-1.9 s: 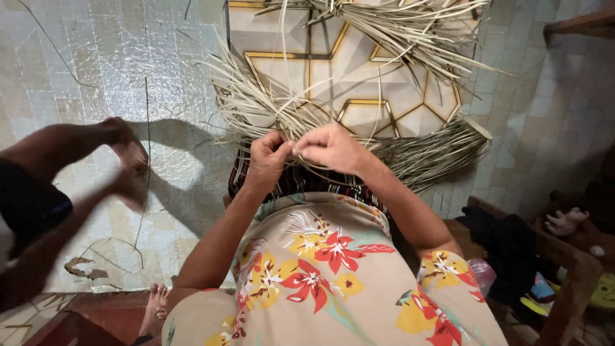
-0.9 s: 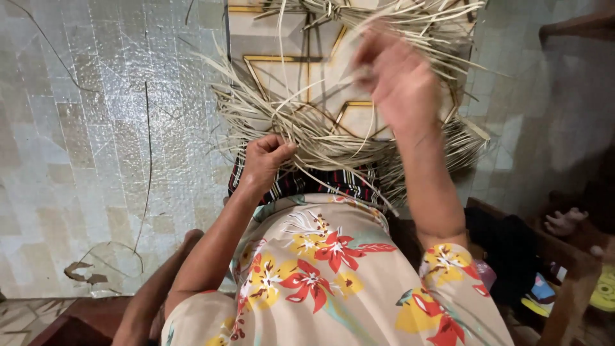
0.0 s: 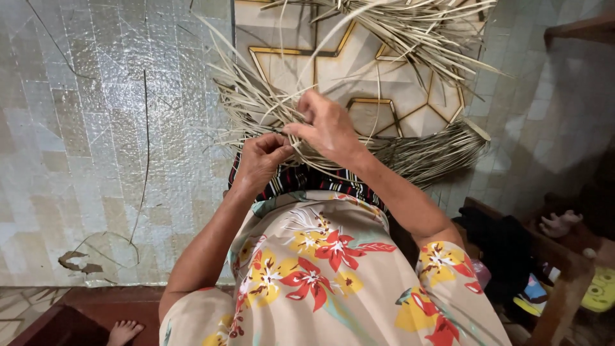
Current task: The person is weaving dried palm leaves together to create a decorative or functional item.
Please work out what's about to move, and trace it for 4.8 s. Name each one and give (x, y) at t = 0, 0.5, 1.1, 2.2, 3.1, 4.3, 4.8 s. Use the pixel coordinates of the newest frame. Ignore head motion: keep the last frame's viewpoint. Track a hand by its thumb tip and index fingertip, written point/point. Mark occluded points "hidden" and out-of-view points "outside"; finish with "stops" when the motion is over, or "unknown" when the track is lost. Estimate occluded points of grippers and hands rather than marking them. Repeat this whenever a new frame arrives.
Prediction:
small woven piece of palm leaf strips: (291, 143) (291, 144) (289, 146) (302, 150) (296, 144) (298, 145) (302, 149)
right hand: (287, 136)/(300, 118) (288, 141)/(291, 134) (285, 143)/(287, 137) (305, 155)/(307, 154) (296, 143)/(280, 127) (299, 155)/(304, 153) (391, 135)/(407, 124)

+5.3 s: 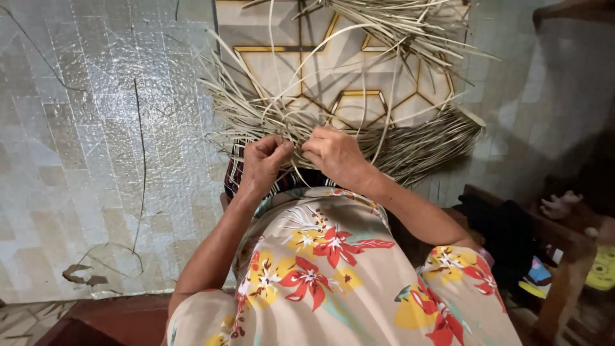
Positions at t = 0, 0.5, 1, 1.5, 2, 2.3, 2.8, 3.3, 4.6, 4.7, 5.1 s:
small woven piece of palm leaf strips: (296, 150) (287, 151) (293, 151) (304, 152) (298, 154) (294, 154) (295, 156) (295, 158) stops
left hand: (295, 145)/(295, 154) (293, 146)/(288, 158) (292, 145)/(289, 157) (309, 155)/(306, 152) (294, 147)/(290, 149) (134, 154)/(106, 146) (288, 152)/(282, 154) (292, 160)/(290, 159) (294, 163)/(289, 161) (296, 164)/(295, 164) (297, 166)/(296, 167)
right hand: (302, 153)/(305, 153) (322, 128)/(295, 148) (292, 166)/(302, 169) (300, 163)/(307, 166) (296, 168)/(302, 169) (291, 160)/(303, 170) (302, 165)/(304, 170) (299, 165)/(302, 170) (295, 149)/(299, 148) (294, 149)/(297, 148) (293, 157)/(292, 155)

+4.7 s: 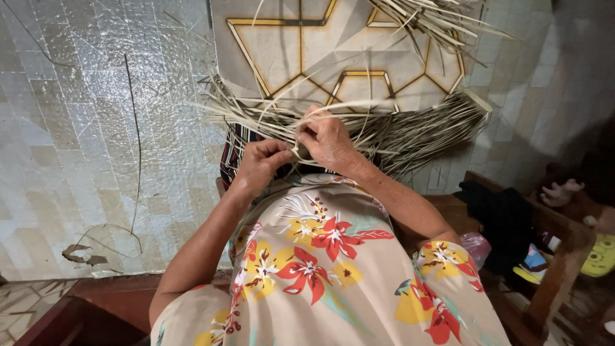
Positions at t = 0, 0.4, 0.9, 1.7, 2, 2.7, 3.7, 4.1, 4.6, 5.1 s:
left hand: (296, 152)/(294, 152) (296, 155)/(295, 156) (293, 151)/(306, 148) (295, 150)/(298, 149) (293, 153)/(295, 150) (296, 154)/(297, 153) (294, 153)/(291, 155) (293, 152)/(291, 154) stops
right hand: (294, 136)/(297, 136) (292, 146)/(291, 144) (293, 146)/(293, 146) (290, 143)/(291, 143) (293, 154)/(295, 155) (304, 163)/(307, 162) (292, 147)/(292, 139) (294, 130)/(297, 131) (345, 117)/(345, 117) (305, 148)/(296, 146)

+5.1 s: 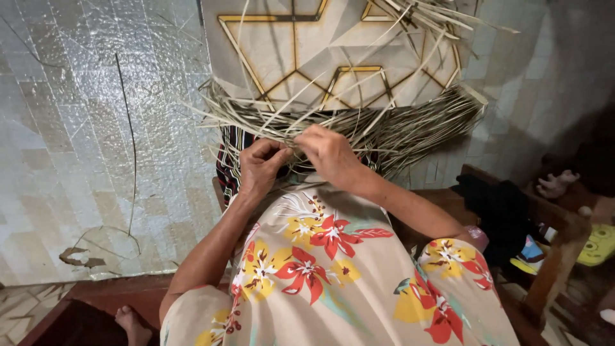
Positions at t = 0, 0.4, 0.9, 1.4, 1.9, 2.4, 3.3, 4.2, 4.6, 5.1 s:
small woven piece of palm leaf strips: (292, 149) (288, 148) (284, 162) (292, 155) (289, 155) (290, 150) stops
left hand: (295, 150)/(289, 150) (292, 149)/(289, 145) (294, 153)/(289, 150) (289, 141)/(282, 154) (280, 155)/(284, 149) (279, 156)/(276, 147) (278, 156)/(280, 152) (282, 149)/(288, 145) (279, 149)/(283, 143) (282, 151)/(283, 147)
right hand: (300, 146)/(291, 144) (295, 144)/(287, 140) (274, 156)/(275, 154) (294, 176)/(301, 166) (290, 171)/(298, 166) (301, 156)/(303, 159) (300, 154)/(303, 160) (286, 170)/(300, 159) (297, 158)/(298, 158) (301, 159)/(300, 155)

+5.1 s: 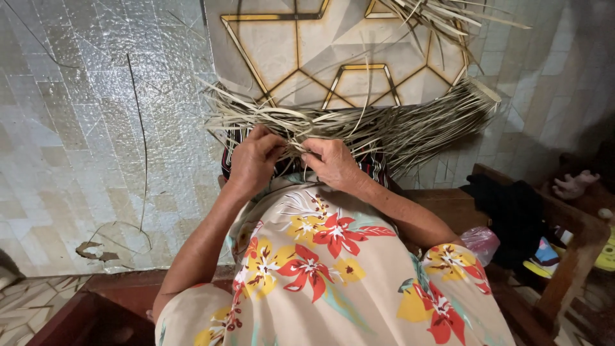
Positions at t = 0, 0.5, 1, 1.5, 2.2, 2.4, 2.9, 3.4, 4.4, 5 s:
left hand: (285, 149)/(285, 145) (287, 148)/(288, 148) (290, 144)/(288, 145) (342, 162)/(352, 152) (282, 143)/(287, 142) (286, 151)/(287, 147) (288, 150)/(287, 146) (286, 148)/(286, 146) (287, 149)/(287, 148) (286, 143)/(286, 138)
right hand: (304, 157)/(302, 153) (304, 162)/(302, 156) (300, 163)/(301, 158) (292, 152)/(293, 158) (293, 159)/(292, 159) (293, 161)/(292, 160) (307, 148)/(304, 142) (292, 149)/(289, 142) (288, 147)/(287, 140) (290, 140)/(289, 142)

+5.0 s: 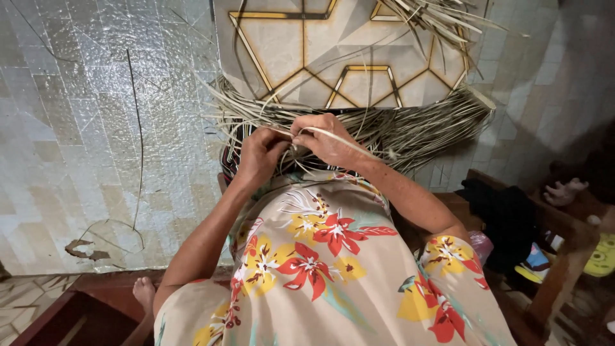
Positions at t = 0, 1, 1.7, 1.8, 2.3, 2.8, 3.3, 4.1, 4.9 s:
left hand: (289, 141)/(290, 135) (285, 155)/(288, 151) (298, 148)/(299, 148) (296, 149)/(299, 148) (297, 153)/(296, 153) (296, 140)/(300, 148) stops
right hand: (294, 137)/(293, 139) (293, 134)/(293, 137) (298, 157)/(300, 161) (300, 155)/(301, 160) (290, 122)/(297, 127) (303, 144)/(304, 147) (307, 159)/(315, 152) (294, 139)/(293, 127) (289, 154)/(295, 148)

